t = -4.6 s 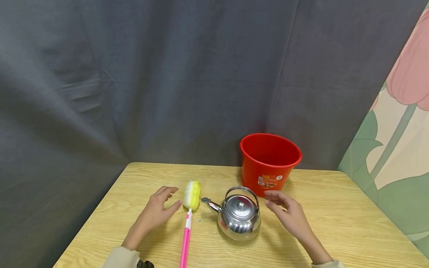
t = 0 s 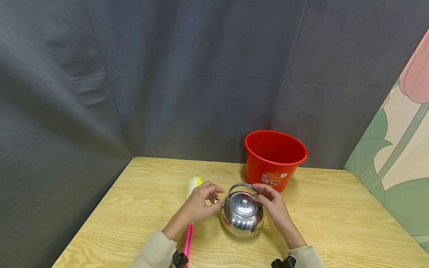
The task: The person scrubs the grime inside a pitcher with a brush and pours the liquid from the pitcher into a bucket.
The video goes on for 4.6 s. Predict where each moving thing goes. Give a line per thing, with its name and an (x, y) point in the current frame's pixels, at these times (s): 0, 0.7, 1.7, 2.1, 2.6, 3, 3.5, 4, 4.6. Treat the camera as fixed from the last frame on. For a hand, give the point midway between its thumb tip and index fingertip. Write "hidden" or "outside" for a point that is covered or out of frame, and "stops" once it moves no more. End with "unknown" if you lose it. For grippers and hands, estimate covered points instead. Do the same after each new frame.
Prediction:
left hand: (227, 198) (236, 200) (246, 198) (249, 201) stops

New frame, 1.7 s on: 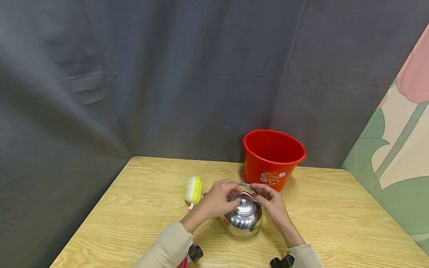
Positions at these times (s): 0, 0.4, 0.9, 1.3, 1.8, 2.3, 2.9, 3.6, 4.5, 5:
round steel kettle lid: (244, 203) (244, 203) (244, 203) (244, 203) (245, 204) (245, 204) (246, 203) (244, 197) (230, 187) (223, 191)
left hand: (245, 197) (248, 200) (250, 201) (250, 203) (251, 203) (251, 203) (251, 202) (250, 196) (234, 187) (226, 190)

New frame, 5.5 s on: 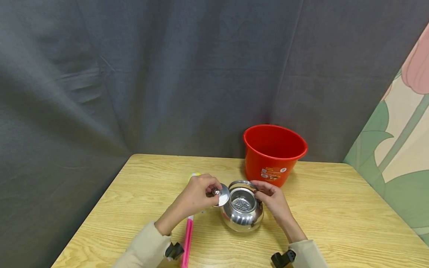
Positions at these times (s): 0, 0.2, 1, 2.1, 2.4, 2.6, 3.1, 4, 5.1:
round steel kettle lid: (219, 194) (220, 197) (221, 218) (221, 241) (219, 243) stops
left hand: (223, 194) (225, 197) (225, 218) (225, 242) (224, 244) (224, 244) (223, 243) (224, 244) (232, 218)

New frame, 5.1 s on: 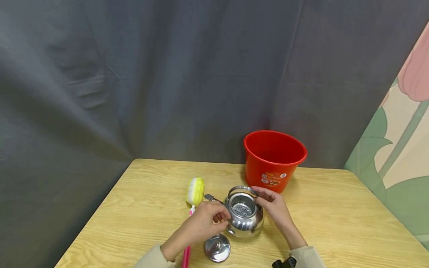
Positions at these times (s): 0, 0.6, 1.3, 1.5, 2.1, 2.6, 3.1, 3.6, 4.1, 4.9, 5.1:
left hand: (232, 222) (241, 219) (248, 216) (250, 217) (252, 219) (253, 220) (254, 218) (252, 216) (252, 213) (250, 208) (248, 207)

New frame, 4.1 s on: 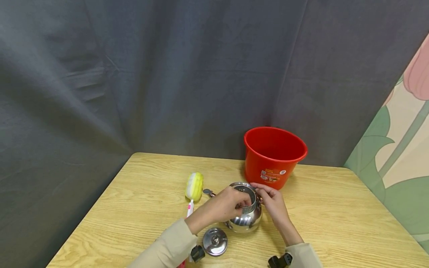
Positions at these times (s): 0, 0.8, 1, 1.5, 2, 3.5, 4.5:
perforated steel strainer cup: (245, 199) (242, 196) (241, 195) (235, 194) (222, 196) (209, 211) (207, 211)
left hand: (250, 209) (248, 205) (246, 204) (238, 205) (225, 208) (213, 222) (209, 221)

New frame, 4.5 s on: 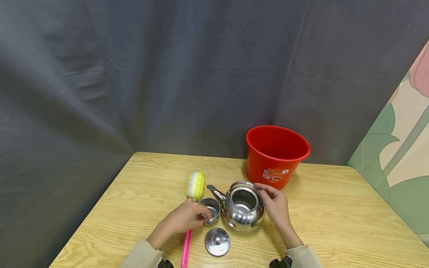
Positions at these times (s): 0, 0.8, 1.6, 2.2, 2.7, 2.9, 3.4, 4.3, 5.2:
pink-handled sponge brush: (191, 214) (191, 214) (191, 214) (191, 214) (191, 214) (191, 214) (191, 220) (192, 220) (178, 219)
left hand: (211, 221) (212, 223) (212, 222) (206, 208) (194, 210) (195, 214) (199, 227) (195, 227) (178, 216)

